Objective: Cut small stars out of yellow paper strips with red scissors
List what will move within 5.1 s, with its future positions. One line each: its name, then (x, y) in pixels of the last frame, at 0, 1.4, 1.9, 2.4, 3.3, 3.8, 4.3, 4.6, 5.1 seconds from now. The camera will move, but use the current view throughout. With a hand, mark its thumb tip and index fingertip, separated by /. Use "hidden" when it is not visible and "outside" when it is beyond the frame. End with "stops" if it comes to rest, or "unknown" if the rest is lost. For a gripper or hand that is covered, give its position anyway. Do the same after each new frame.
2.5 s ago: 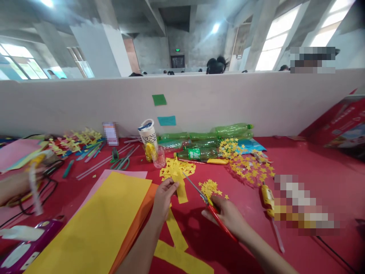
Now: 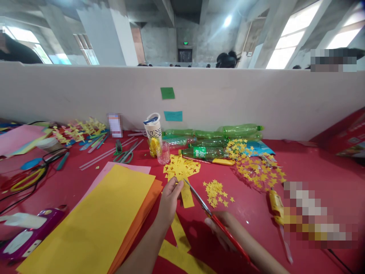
red-handled scissors: (213, 217) (213, 217) (213, 217) (213, 217) (213, 216) (216, 210) (214, 208) (217, 213) (210, 219)
yellow paper strip with star cutouts: (185, 192) (189, 187) (189, 187) (189, 187) (183, 187) (180, 191) (177, 190) (175, 187) (174, 189)
left hand: (184, 182)/(185, 186) (187, 186)/(186, 200) (187, 187)/(185, 200) (186, 186)/(186, 198) (177, 181)/(177, 186) (178, 184)/(178, 179) (178, 182)/(175, 176) (176, 177)/(174, 177) (176, 177)/(174, 177)
right hand: (201, 220)/(214, 232) (205, 219)/(211, 236) (205, 215)/(211, 237) (203, 218)/(213, 235) (210, 227)/(216, 229) (213, 215)/(225, 220) (211, 222)/(212, 219) (206, 223)/(215, 221) (203, 231)/(216, 236)

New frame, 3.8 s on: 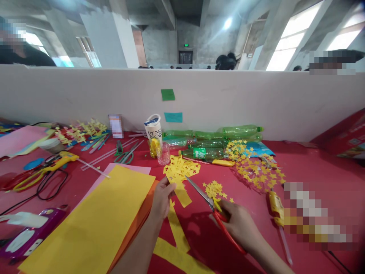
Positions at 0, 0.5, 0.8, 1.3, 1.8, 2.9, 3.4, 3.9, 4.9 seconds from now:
red-handled scissors: (216, 211) (214, 208) (217, 214) (209, 219) stops
left hand: (178, 184)/(178, 180) (178, 182)/(175, 176) (176, 178)/(174, 177) (176, 177)/(174, 177) (181, 181)/(177, 180) (182, 183)/(178, 182) stops
right hand: (212, 215)/(224, 220) (211, 223)/(212, 219) (206, 223)/(215, 222) (203, 231)/(216, 237) (204, 222)/(213, 234) (204, 218)/(212, 234) (206, 219)/(215, 235) stops

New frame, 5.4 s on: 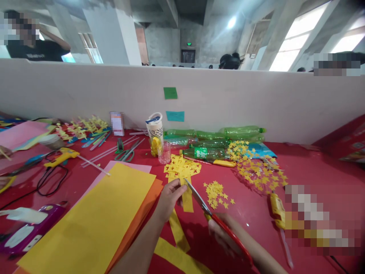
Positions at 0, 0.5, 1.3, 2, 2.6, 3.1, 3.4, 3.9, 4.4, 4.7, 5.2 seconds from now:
yellow paper strip with star cutouts: (186, 192) (186, 192) (179, 192) (176, 181) (173, 180) (175, 181) (175, 180) (175, 179) (175, 180) (174, 183) (176, 185)
left hand: (187, 185)/(187, 190) (187, 185)/(187, 190) (180, 180)/(179, 185) (184, 183)/(188, 195) (180, 181)/(183, 192) (182, 182)/(184, 194) (181, 183)/(184, 193) (181, 182)/(184, 193) (181, 182)/(184, 193) (180, 182)/(184, 193) (183, 185)/(187, 196)

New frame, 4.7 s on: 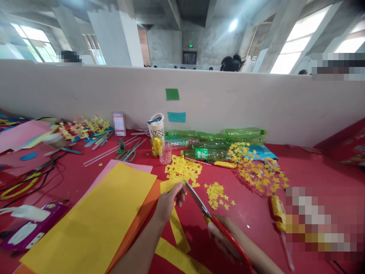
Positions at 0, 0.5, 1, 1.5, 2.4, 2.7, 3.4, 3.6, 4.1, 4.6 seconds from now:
yellow paper strip with star cutouts: (175, 183) (177, 186) (177, 185) (176, 178) (178, 175) (180, 173) (183, 174) (183, 174) (184, 175) (180, 175)
left hand: (181, 182)/(185, 193) (184, 185)/(188, 197) (185, 184)/(189, 195) (181, 181)/(183, 190) (182, 182)/(182, 189) stops

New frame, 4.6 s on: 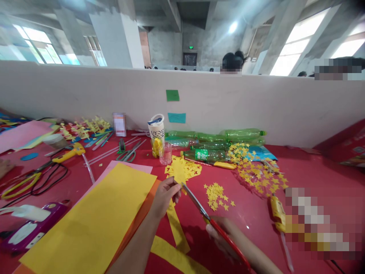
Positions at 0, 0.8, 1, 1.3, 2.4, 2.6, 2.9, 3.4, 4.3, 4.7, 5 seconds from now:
yellow paper strip with star cutouts: (180, 175) (177, 181) (178, 181) (178, 176) (179, 175) (182, 175) (182, 175) (184, 175) (190, 181) stops

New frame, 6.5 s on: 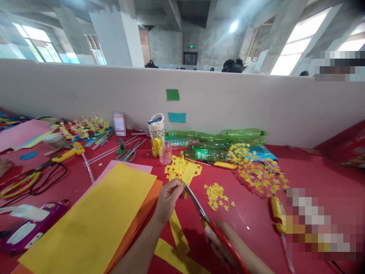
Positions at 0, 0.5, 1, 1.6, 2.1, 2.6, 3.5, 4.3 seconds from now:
red-handled scissors: (209, 221) (210, 222) (210, 221) (210, 221) (224, 204) (244, 198) (236, 196) (216, 220)
yellow paper strip with star cutouts: (187, 176) (187, 176) (188, 177) (187, 179) (198, 201) (218, 210) (189, 190) (185, 187)
left hand: (183, 185)/(184, 195) (182, 187)/(184, 197) (183, 188)/(184, 198) (183, 189)/(184, 198) (196, 198)/(196, 206) (206, 202)/(206, 207) (192, 190)/(189, 192) (187, 189)/(185, 192)
right hand: (204, 224)/(210, 240) (205, 227)/(211, 239) (204, 223)/(213, 237) (202, 226)/(215, 236) (211, 208)/(214, 221) (225, 200)/(230, 201) (226, 198)/(236, 206) (209, 232)/(222, 233)

